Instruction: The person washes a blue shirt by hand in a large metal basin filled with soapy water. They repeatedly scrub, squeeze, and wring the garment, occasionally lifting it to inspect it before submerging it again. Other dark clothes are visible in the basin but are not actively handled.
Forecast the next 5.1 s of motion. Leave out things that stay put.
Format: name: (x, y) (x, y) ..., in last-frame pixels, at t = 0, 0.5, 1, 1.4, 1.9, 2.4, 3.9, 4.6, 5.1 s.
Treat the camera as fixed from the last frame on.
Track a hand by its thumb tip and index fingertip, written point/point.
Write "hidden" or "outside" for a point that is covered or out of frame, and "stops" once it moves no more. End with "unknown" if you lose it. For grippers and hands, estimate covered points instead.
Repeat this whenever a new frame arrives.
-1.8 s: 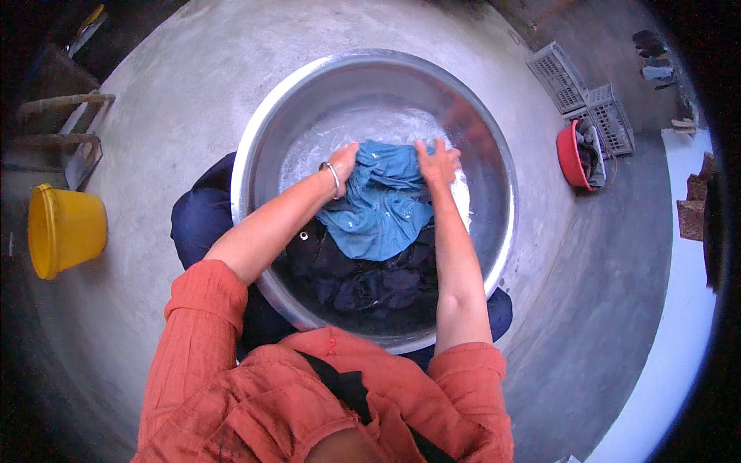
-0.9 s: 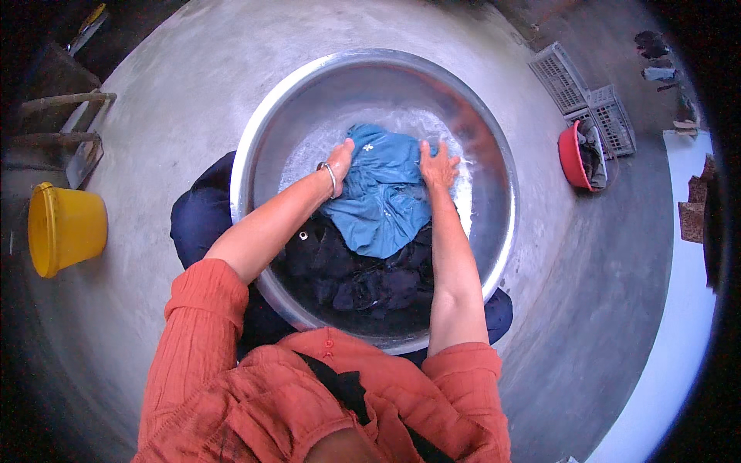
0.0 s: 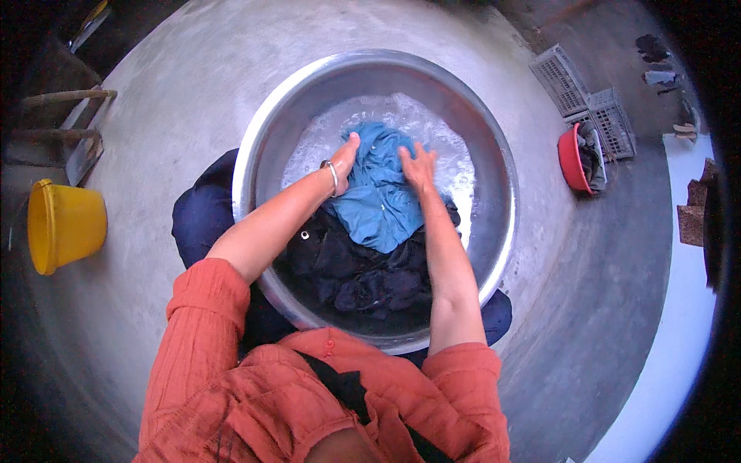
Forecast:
blue shirt: (377, 189) (370, 194) (369, 196) (377, 195) (368, 175) (420, 192) (360, 199) (367, 195) (380, 197)
left hand: (356, 132)/(371, 149) (375, 145)/(383, 154) (343, 126)/(362, 144) (382, 140)/(395, 152) (344, 171)/(343, 146) (356, 187)/(384, 168) (345, 127)/(348, 141) (342, 130)/(360, 147) (366, 141)/(379, 156)
right hand: (399, 151)/(415, 141) (387, 129)/(391, 136) (339, 165)/(350, 160) (402, 127)/(398, 138) (389, 185)/(391, 175) (471, 168)/(484, 156) (345, 165)/(351, 160) (372, 149)/(372, 148) (412, 140)/(432, 133)

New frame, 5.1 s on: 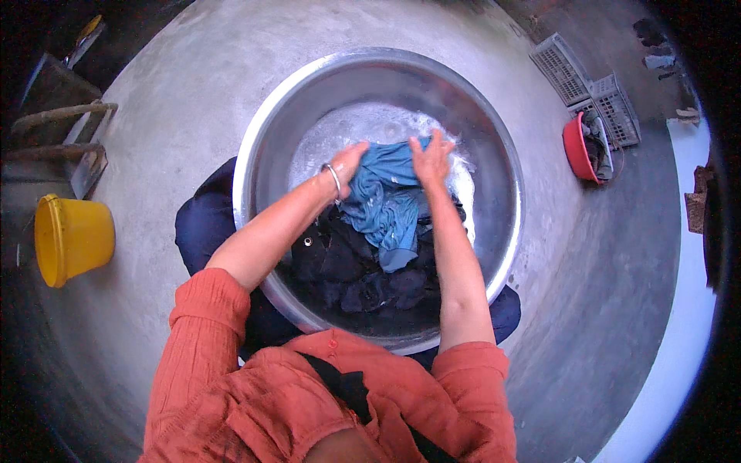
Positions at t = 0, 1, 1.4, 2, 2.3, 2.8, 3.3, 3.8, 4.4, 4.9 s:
blue shirt: (384, 197) (379, 195) (371, 193) (364, 200) (368, 202) (366, 204) (382, 193) (374, 198) (379, 203) (383, 193)
left hand: (368, 142)/(381, 156) (348, 133)/(368, 152) (350, 141)/(354, 155) (338, 126)/(361, 146) (361, 148)/(369, 160) (341, 127)/(363, 146) (357, 138)/(373, 154) (343, 127)/(354, 146) (383, 185)/(385, 156) (356, 161)/(372, 127)
right hand: (415, 138)/(435, 131) (388, 150)/(411, 138) (335, 170)/(345, 170) (350, 160)/(355, 150) (370, 142)/(380, 145) (352, 161)/(356, 155) (408, 132)/(430, 122) (333, 167)/(345, 169) (377, 160)/(390, 138) (424, 184)/(424, 185)

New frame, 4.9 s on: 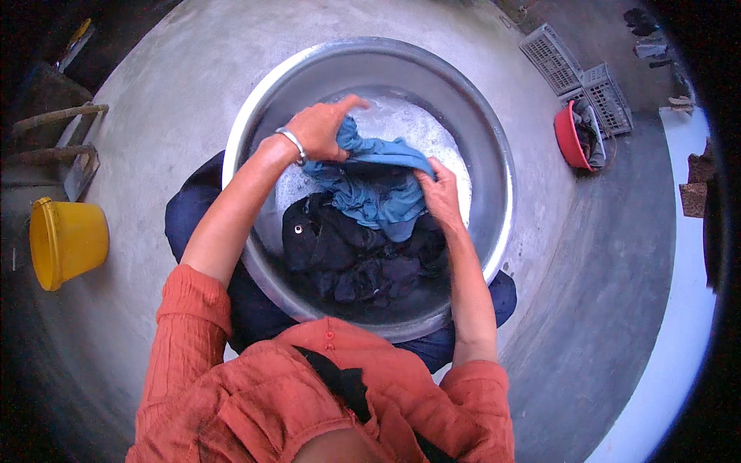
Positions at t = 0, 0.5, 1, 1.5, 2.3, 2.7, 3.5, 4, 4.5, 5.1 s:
blue shirt: (373, 179) (415, 220) (374, 169) (367, 176) (362, 175) (353, 190) (349, 182) (360, 171) (362, 174) (343, 173)
left hand: (345, 148)/(360, 113) (369, 255)/(390, 244) (343, 151)/(331, 125) (348, 134)/(338, 127) (336, 123)/(348, 137) (354, 125)/(363, 142) (333, 122)/(346, 136) (338, 117)/(346, 132) (365, 128)/(375, 146) (340, 124)/(348, 145)
right hand: (413, 169)/(414, 171) (504, 196)/(499, 198) (409, 139)/(429, 125) (380, 137)/(392, 129) (382, 142)/(390, 133) (349, 139)/(354, 136) (312, 157)/(324, 152) (369, 139)/(381, 130) (383, 127)/(390, 132) (309, 163)/(321, 161)

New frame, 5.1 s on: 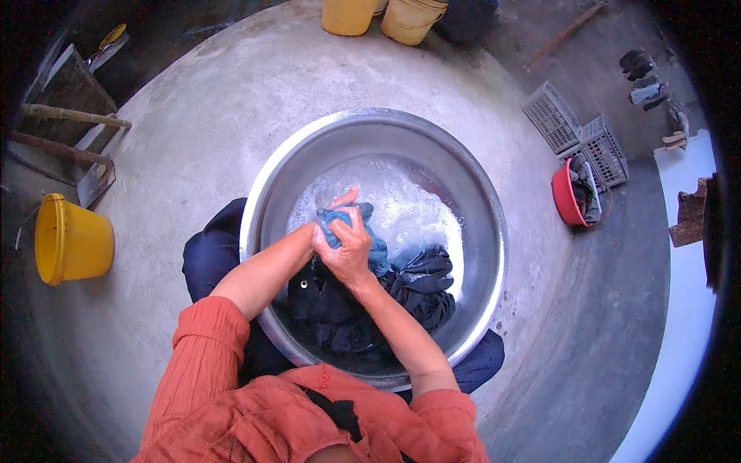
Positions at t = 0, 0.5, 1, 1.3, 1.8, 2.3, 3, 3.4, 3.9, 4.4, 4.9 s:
blue shirt: (353, 235) (371, 235) (362, 235) (377, 231) (354, 228) (367, 236) (405, 244) (385, 243) (377, 245) (371, 248) (366, 251)
left hand: (354, 188)/(359, 208) (354, 189)/(364, 203) (369, 203)/(369, 217) (353, 186)/(364, 200) (361, 204)/(365, 218) (385, 239)/(385, 206) (363, 226)/(407, 203) (354, 207)/(357, 195) (358, 203)/(342, 192) (374, 201)/(383, 212) (357, 188)/(353, 204)
right hand: (325, 224)/(336, 223) (396, 202)/(412, 200) (352, 208)/(360, 212) (422, 194)/(439, 195) (347, 215)/(355, 211) (381, 214)/(397, 187) (477, 249)/(475, 242) (425, 203)/(442, 191) (399, 196)/(417, 192) (389, 191)/(393, 194) (356, 211)/(366, 206)

